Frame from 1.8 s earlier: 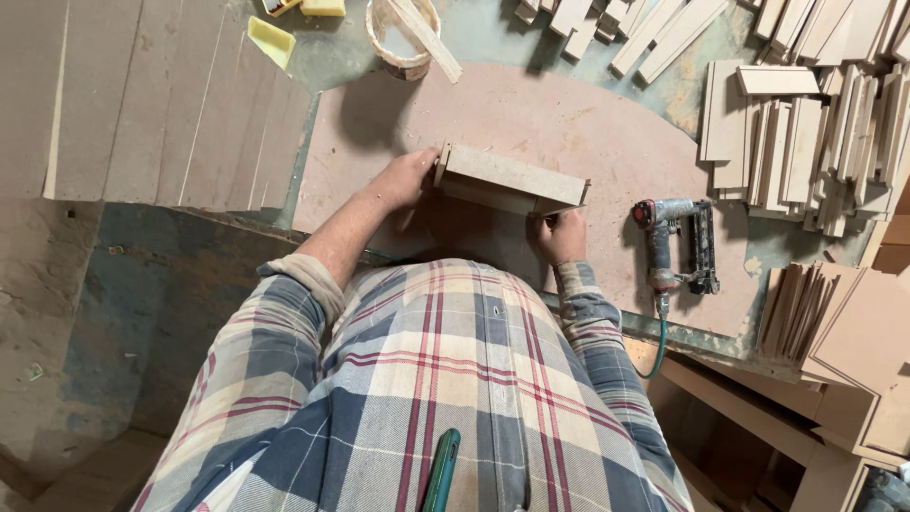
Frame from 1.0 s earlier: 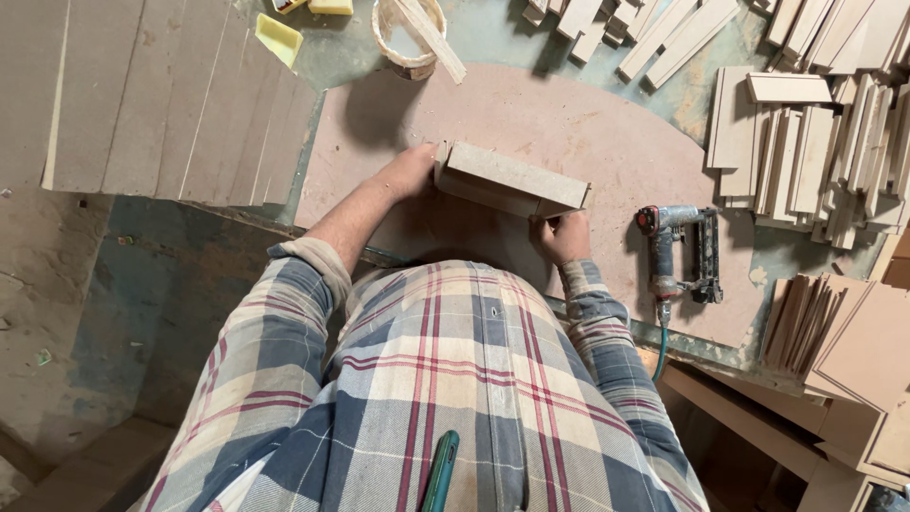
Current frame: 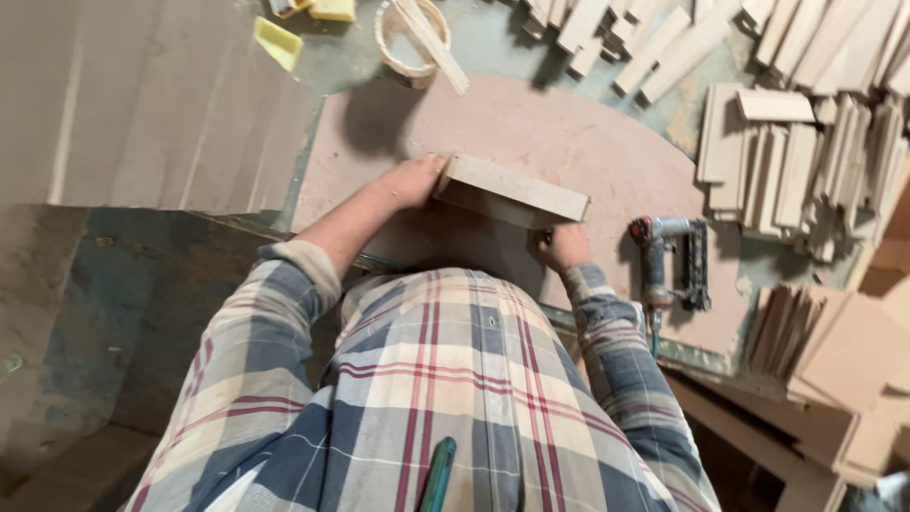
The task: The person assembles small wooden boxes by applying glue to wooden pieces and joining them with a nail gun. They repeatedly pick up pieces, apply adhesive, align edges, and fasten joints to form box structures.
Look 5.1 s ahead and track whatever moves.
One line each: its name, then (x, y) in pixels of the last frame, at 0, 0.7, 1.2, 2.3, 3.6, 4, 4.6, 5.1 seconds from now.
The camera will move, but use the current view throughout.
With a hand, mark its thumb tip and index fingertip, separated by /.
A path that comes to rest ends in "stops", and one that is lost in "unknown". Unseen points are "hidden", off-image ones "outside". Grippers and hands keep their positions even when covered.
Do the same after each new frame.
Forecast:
small wooden box: (512, 195) (514, 203) (509, 205) (517, 198) (515, 195) (502, 218) (554, 210) (567, 196)
left hand: (431, 178)/(446, 155) (450, 153)/(473, 169) (451, 152)/(465, 182) (449, 150)/(469, 165) (453, 149)/(477, 153) (440, 158)/(464, 166) (502, 168)/(522, 166) (518, 275)/(538, 224)
right hand: (539, 234)/(544, 231) (595, 199)/(559, 188) (594, 207)/(559, 205) (610, 196)/(567, 194) (579, 183)/(548, 171) (596, 178)/(562, 159) (595, 199)/(602, 179) (568, 263)/(578, 237)

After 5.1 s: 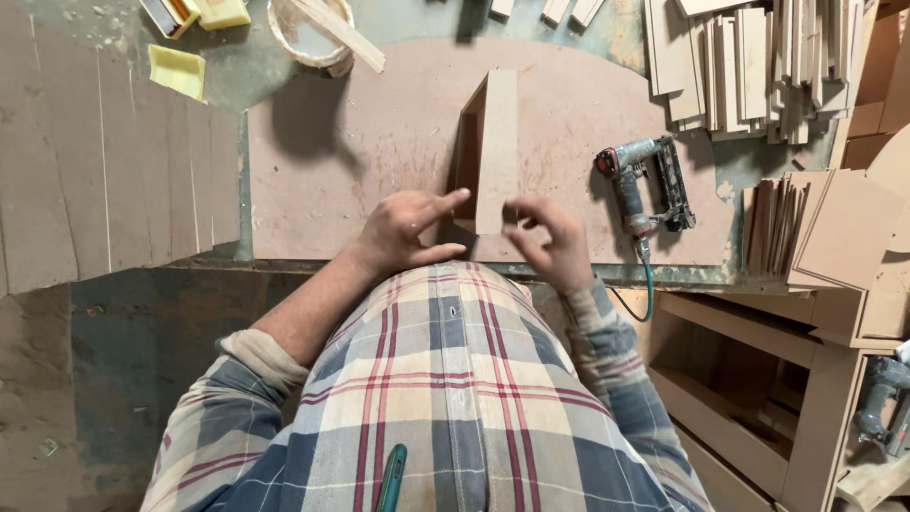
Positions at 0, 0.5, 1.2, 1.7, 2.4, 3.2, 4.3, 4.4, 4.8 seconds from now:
small wooden box: (486, 154) (485, 146) (486, 143) (485, 137) (483, 132) (494, 140) (487, 152) stops
gray pneumatic nail gun with red cap: (644, 185) (644, 185) (644, 185) (644, 185) (635, 178) (610, 269) (576, 272) (587, 267) (558, 276)
left hand: (458, 247)/(464, 190) (478, 226)/(478, 218) (473, 221)/(475, 213) (470, 220)/(472, 207) (474, 212)/(473, 203) (490, 221)/(487, 214) (490, 230)/(497, 220) (486, 233)/(498, 219) (487, 230)/(505, 216)
right hand: (506, 222)/(509, 193) (508, 223)/(510, 211) (514, 249)/(527, 204) (510, 267)/(534, 208) (596, 208)/(640, 175) (642, 259)/(615, 293) (613, 258)/(586, 299) (620, 256)/(592, 292) (590, 261)/(570, 303)

